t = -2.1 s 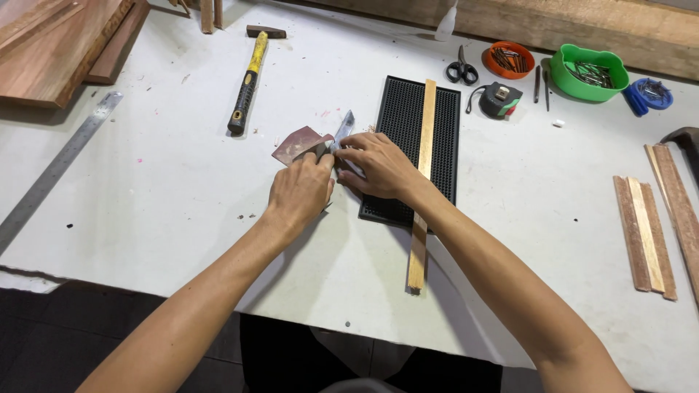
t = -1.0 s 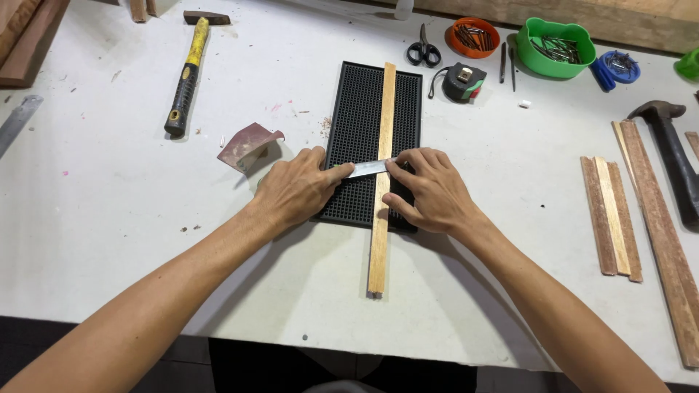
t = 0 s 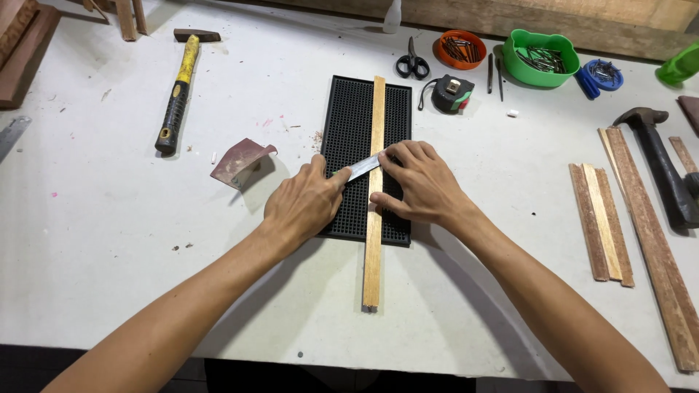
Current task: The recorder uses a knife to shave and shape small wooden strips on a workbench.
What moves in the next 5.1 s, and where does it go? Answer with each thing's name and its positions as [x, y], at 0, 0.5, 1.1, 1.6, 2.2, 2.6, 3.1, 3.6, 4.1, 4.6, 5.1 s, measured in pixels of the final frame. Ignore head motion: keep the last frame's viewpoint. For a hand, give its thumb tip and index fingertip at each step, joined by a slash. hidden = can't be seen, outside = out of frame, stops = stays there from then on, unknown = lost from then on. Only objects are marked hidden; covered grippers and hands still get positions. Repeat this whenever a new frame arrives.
long light wooden strip: [376, 187] [376, 187] [376, 187] [376, 187] [376, 187] [376, 187] [376, 187] [378, 187] [376, 190] [379, 135] [355, 125]
knife with green and black handle: [344, 176] [349, 144] [352, 108] [346, 147] [305, 165] [273, 181] [310, 142] [283, 170] stops
left hand: [340, 186]/[346, 167] [343, 157]/[352, 137] [350, 121]/[356, 106] [341, 160]/[347, 140] [305, 178]/[305, 157] [280, 197]/[274, 177] [323, 179]/[312, 171] [382, 128]/[364, 128] [390, 136]/[374, 131] [372, 81]/[360, 79] [289, 123]/[291, 89]
right hand: [369, 197]/[384, 159] [374, 165]/[389, 131] [376, 148]/[390, 96] [366, 163]/[384, 131] [328, 182]/[337, 137] [295, 194]/[304, 149] [376, 168]/[381, 128] [390, 168]/[397, 114] [386, 172]/[393, 118] [374, 142]/[381, 96] [358, 138]/[344, 115]

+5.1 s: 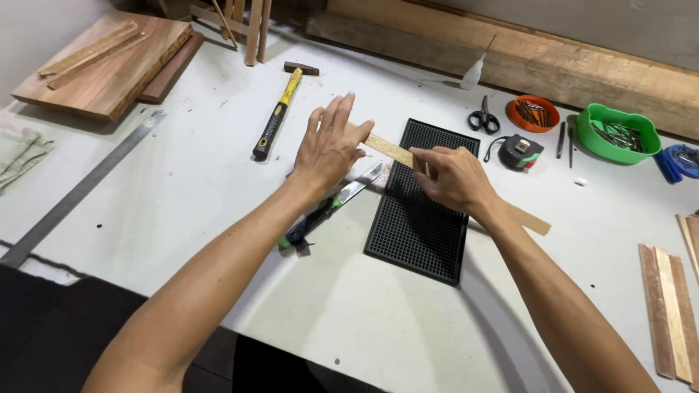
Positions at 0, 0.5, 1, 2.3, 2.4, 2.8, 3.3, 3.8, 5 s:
long light wooden strip: [421, 163] [482, 178] [483, 195] [468, 202] [470, 202] [475, 208] [487, 194] stops
knife with green and black handle: [333, 203] hidden hidden [335, 203] [338, 196] [346, 190] [372, 176] stops
left hand: [362, 151]/[371, 122] [403, 160]/[408, 156] [408, 163]/[407, 171] [334, 222]/[322, 206] [324, 205]/[323, 204] [346, 198]/[348, 177] [367, 189]/[367, 153] [375, 189]/[375, 150] [370, 187]/[372, 148]
right hand: [420, 174]/[411, 152] [471, 188]/[464, 167] [484, 203]/[481, 192] [361, 201]/[357, 189] [365, 199]/[364, 187] [386, 183]/[391, 172] [392, 164]/[392, 162] stops

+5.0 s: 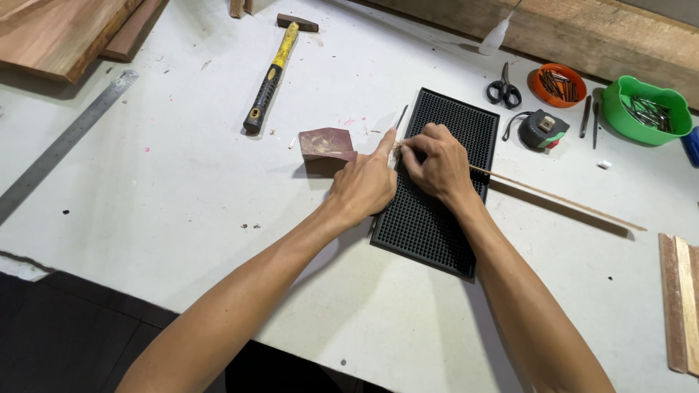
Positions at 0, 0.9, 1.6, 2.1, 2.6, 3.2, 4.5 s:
left hand: [382, 174]/[385, 128] [382, 192]/[383, 154] [387, 188]/[392, 156] [386, 186]/[393, 155] [376, 194]/[390, 161] [382, 183]/[395, 152] [381, 175]/[391, 147]
right hand: [406, 149]/[409, 147] [405, 153]/[410, 146] [410, 159]/[415, 158] [408, 161]/[411, 155] [411, 162]/[418, 160] [408, 157]/[415, 154] [408, 154]/[415, 155]

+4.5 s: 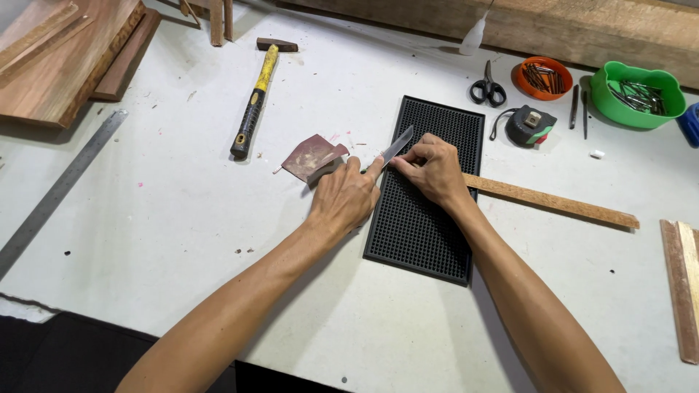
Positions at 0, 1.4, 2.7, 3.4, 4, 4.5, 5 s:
knife with green and black handle: [378, 163] [378, 170] [376, 177] [378, 171] [374, 177] [379, 168] [380, 169]
left hand: [369, 185]/[377, 155] [369, 193]/[379, 165] [373, 195]/[373, 147] [374, 192]/[375, 147] [367, 198]/[371, 152] [374, 187]/[375, 141] [376, 187]/[378, 142]

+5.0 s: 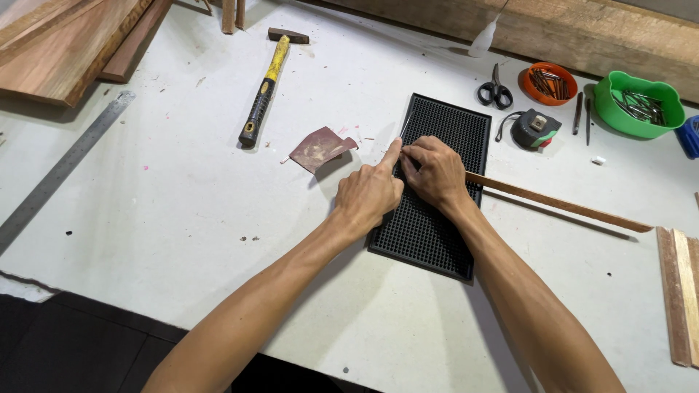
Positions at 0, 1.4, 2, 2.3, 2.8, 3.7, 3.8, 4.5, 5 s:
knife with green and black handle: [394, 166] [387, 174] [381, 173] [382, 181] [383, 181] [383, 179] [376, 170] [352, 155] [354, 157]
left hand: [389, 183]/[393, 139] [381, 197]/[385, 152] [376, 198]/[377, 150] [375, 208]/[374, 162] [378, 217]/[375, 170] [371, 205]/[377, 157] [367, 188]/[366, 150] [349, 182]/[350, 153] [350, 175]/[351, 159]

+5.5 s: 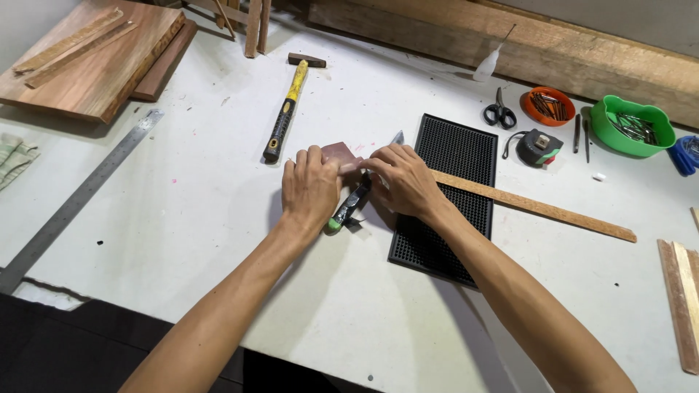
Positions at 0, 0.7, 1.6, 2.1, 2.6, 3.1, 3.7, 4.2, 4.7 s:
long light wooden strip: [513, 201] [513, 201] [513, 201] [530, 207] [476, 185] [451, 221] [471, 229] stops
folded maroon sandpaper: [340, 157] [438, 171] [500, 159] [464, 158] [450, 159] [439, 161] [435, 193] [444, 214] [443, 207]
left hand: [335, 174]/[329, 173] [432, 169]/[427, 173] [498, 167]/[502, 157] [462, 157]/[457, 161] [447, 153]/[444, 156] [435, 157]/[433, 158] [432, 189]/[428, 186] [455, 234]/[443, 225] [451, 220]/[443, 208]
right hand: [372, 182]/[361, 163] [459, 179]/[462, 172] [508, 183]/[513, 168] [492, 190]/[489, 182] [491, 198]/[490, 185] [455, 182]/[464, 197] [463, 197]/[473, 182] [455, 264]/[455, 227] [449, 256]/[455, 211]

